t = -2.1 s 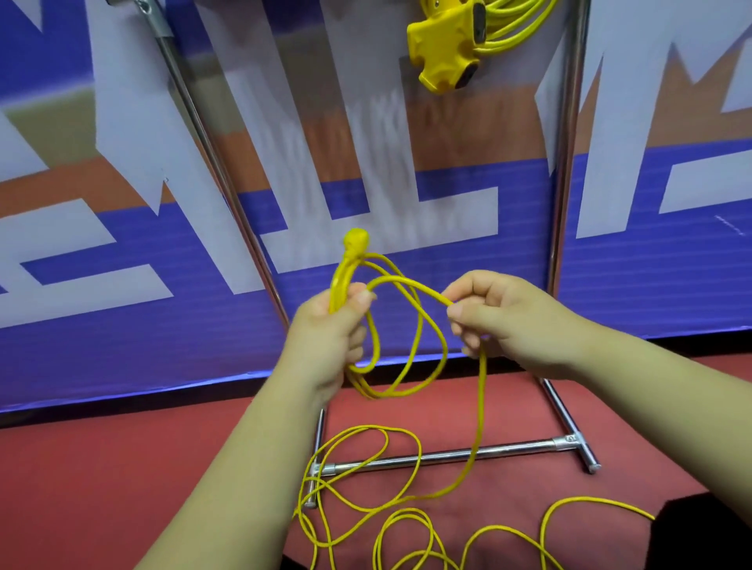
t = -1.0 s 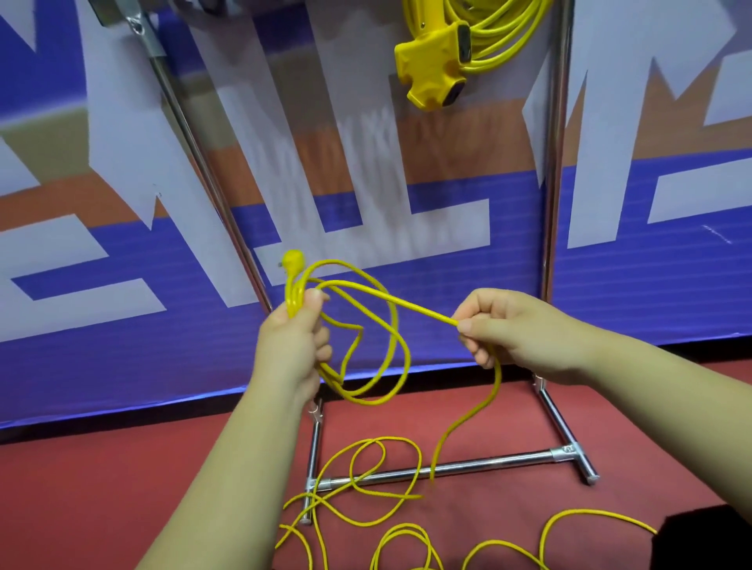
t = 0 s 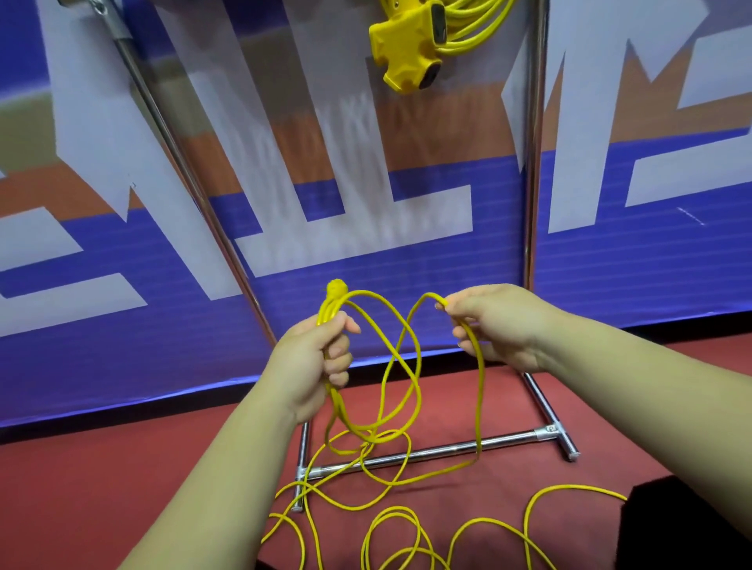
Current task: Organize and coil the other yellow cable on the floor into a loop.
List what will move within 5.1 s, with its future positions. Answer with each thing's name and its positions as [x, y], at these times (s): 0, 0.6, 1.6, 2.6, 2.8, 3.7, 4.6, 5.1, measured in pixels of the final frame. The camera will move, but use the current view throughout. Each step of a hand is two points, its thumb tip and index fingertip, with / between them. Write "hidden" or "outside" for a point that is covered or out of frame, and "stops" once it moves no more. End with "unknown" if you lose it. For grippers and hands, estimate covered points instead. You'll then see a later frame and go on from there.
yellow cable with plug: [385, 382] [389, 390] [377, 389] [389, 384] [398, 393] [268, 382] [372, 361] [400, 388]
left hand: [344, 314]/[354, 330] [351, 319]/[372, 342] [354, 313]/[364, 318] [379, 326]/[377, 330] [402, 338]/[388, 346] [230, 306]/[230, 310] [339, 314]/[353, 325] [400, 349]/[409, 359]
right hand: [447, 306]/[436, 309] [463, 262]/[454, 258] [374, 350]/[356, 340] [417, 321]/[419, 324] [411, 319]/[414, 323] [452, 337]/[452, 341] [442, 342]/[444, 346] [439, 334]/[428, 323]

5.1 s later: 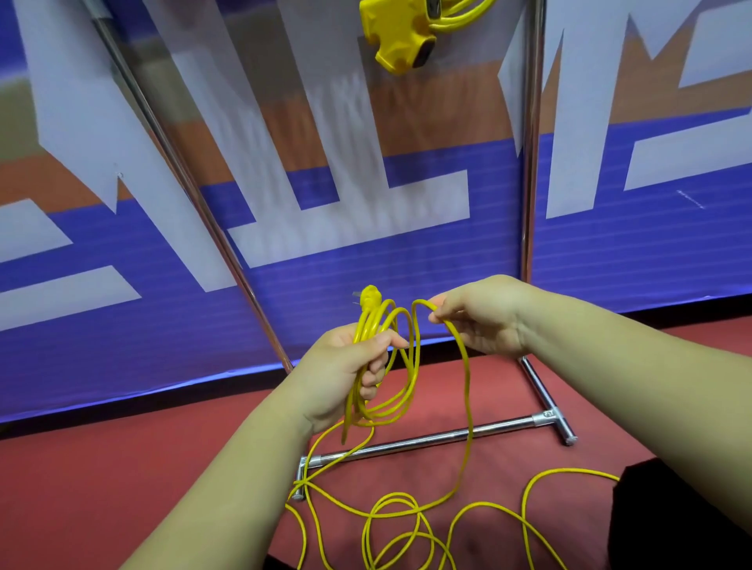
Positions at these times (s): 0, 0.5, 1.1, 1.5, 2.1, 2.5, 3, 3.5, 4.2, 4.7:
yellow cable with plug: [397, 376] [419, 381] [362, 352] [332, 356] [274, 375] [396, 384] [372, 347] [280, 375] [323, 362] [381, 350]
left hand: [396, 337]/[406, 347] [416, 340]/[434, 349] [329, 280]/[343, 292] [261, 278]/[273, 291] [251, 291]/[245, 303] [386, 325]/[384, 328] [330, 293]/[329, 289] [245, 301]/[248, 302] [276, 273]/[293, 278] [358, 312]/[365, 326]
right hand: [436, 321]/[424, 311] [418, 301]/[421, 293] [394, 340]/[408, 330] [354, 409]/[362, 386] [394, 356]/[397, 359] [399, 307]/[402, 316] [414, 306]/[412, 300] [445, 329]/[446, 333] [459, 346]/[451, 344] [450, 312]/[448, 312]

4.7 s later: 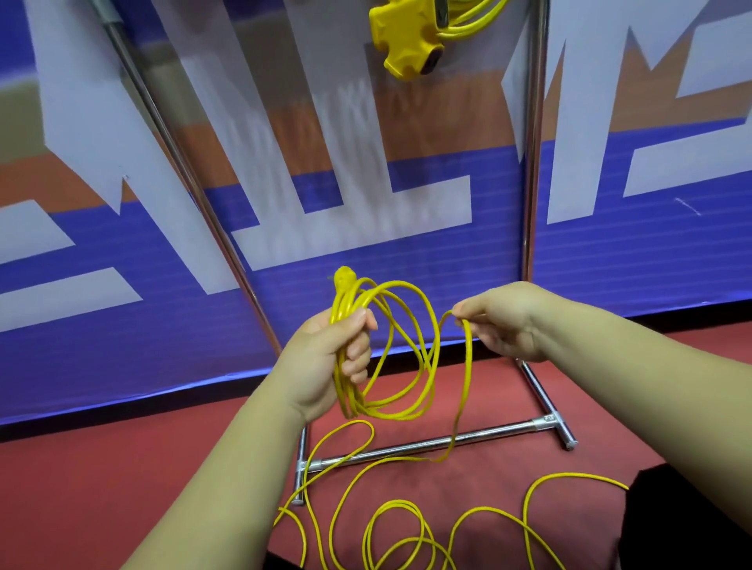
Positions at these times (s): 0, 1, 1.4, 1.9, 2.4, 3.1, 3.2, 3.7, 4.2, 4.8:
yellow cable with plug: [388, 353] [389, 363] [347, 362] [317, 347] [274, 374] [404, 348] [407, 354] [398, 345] [293, 384] [296, 374]
left hand: [367, 314]/[373, 328] [361, 292]/[374, 301] [289, 267]/[298, 280] [221, 271]/[226, 287] [244, 298]/[233, 318] [406, 320]/[411, 310] [410, 320]/[415, 309] [395, 308]/[388, 318] [261, 315]/[257, 326] [266, 299]/[270, 305]
right hand: [455, 316]/[453, 316] [427, 317]/[433, 314] [392, 388]/[409, 367] [371, 409]/[383, 393] [402, 354]/[404, 357] [418, 296]/[419, 304] [420, 294]/[425, 303] [426, 302]/[430, 303] [444, 335]/[442, 336] [463, 342]/[459, 348]

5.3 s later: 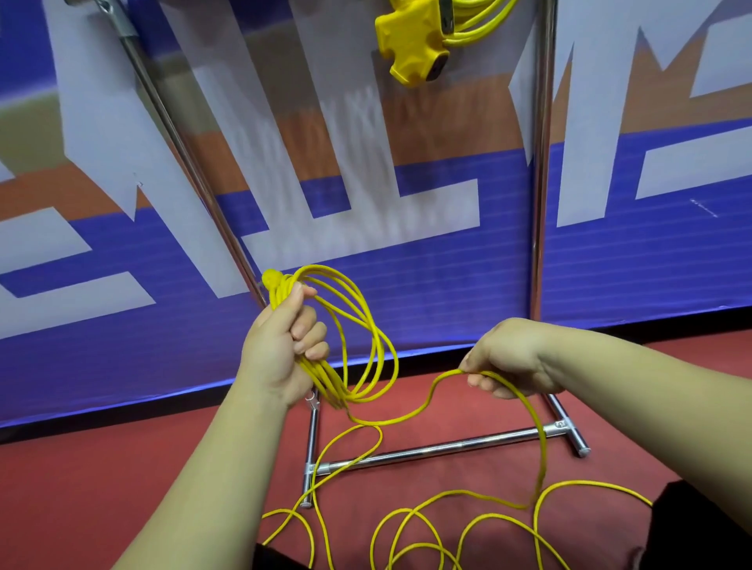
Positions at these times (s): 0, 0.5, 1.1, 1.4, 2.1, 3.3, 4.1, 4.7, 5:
yellow cable with plug: [343, 358] [390, 361] [430, 387] [438, 387] [381, 352] [372, 364] [316, 363] [416, 368] [382, 343]
left hand: [301, 285]/[313, 294] [335, 289]/[346, 312] [431, 352]/[442, 351] [447, 349]/[454, 357] [350, 282]/[358, 292] [371, 331]/[375, 323] [277, 297]/[280, 308] [413, 335]/[413, 341] [358, 300]/[359, 309]
right hand: [466, 366]/[460, 374] [468, 341]/[464, 347] [456, 307]/[451, 299] [446, 306]/[447, 296] [428, 363]/[440, 358] [407, 326]/[409, 329] [456, 314]/[452, 320] [426, 318]/[432, 332] [437, 310]/[432, 311]

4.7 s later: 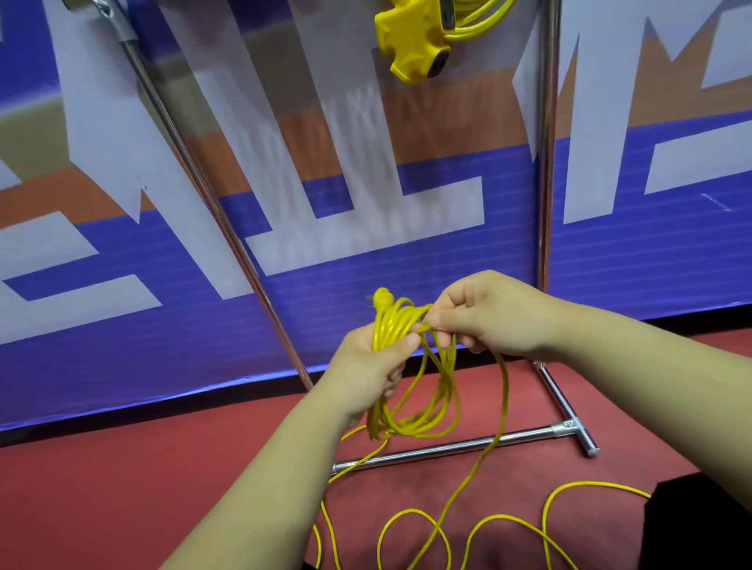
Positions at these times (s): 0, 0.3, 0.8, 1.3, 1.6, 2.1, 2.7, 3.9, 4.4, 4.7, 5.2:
yellow cable with plug: [419, 370] [385, 344] [302, 369] [358, 356] [390, 365] [416, 380] [410, 392] [391, 376] [401, 356] [317, 346] [368, 357]
left hand: [416, 336]/[417, 342] [360, 301]/[362, 310] [264, 294]/[271, 297] [327, 292]/[337, 306] [354, 297]/[378, 324] [371, 296]/[431, 328] [394, 306]/[419, 323] [395, 333]/[396, 327] [390, 307]/[385, 319] [264, 280]/[267, 290] [368, 313]/[371, 297]
right hand: [429, 319]/[435, 334] [441, 311]/[435, 312] [461, 314]/[466, 319] [470, 313]/[462, 315] [475, 272]/[464, 267] [447, 281]/[435, 276] [417, 340]/[399, 347] [420, 315]/[424, 323] [426, 313]/[429, 314] [450, 332]/[451, 339] [434, 321]/[441, 336]

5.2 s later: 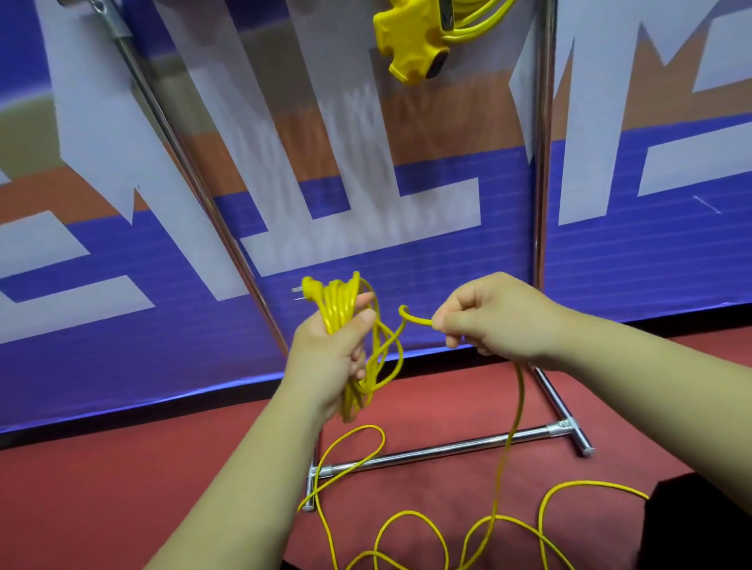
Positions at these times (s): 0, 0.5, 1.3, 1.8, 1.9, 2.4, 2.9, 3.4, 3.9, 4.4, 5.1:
yellow cable with plug: [367, 358] [389, 345] [319, 358] [311, 356] [327, 350] [415, 372] [399, 374] [377, 357] [312, 358] [373, 376] [346, 328]
left hand: [367, 314]/[370, 298] [372, 298]/[363, 313] [252, 282]/[271, 287] [275, 283]/[291, 291] [290, 285]/[307, 291] [383, 304]/[418, 315] [362, 286]/[416, 306] [332, 287]/[339, 284] [233, 276]/[248, 279] [379, 332]/[387, 328] [311, 271]/[307, 286]
right hand: [434, 322]/[440, 337] [439, 308]/[434, 310] [458, 322]/[457, 330] [495, 298]/[496, 301] [494, 296]/[492, 300] [458, 297]/[439, 289] [430, 328]/[404, 320] [417, 345]/[387, 316] [427, 399]/[418, 392] [425, 311]/[430, 319] [440, 327]/[429, 313]

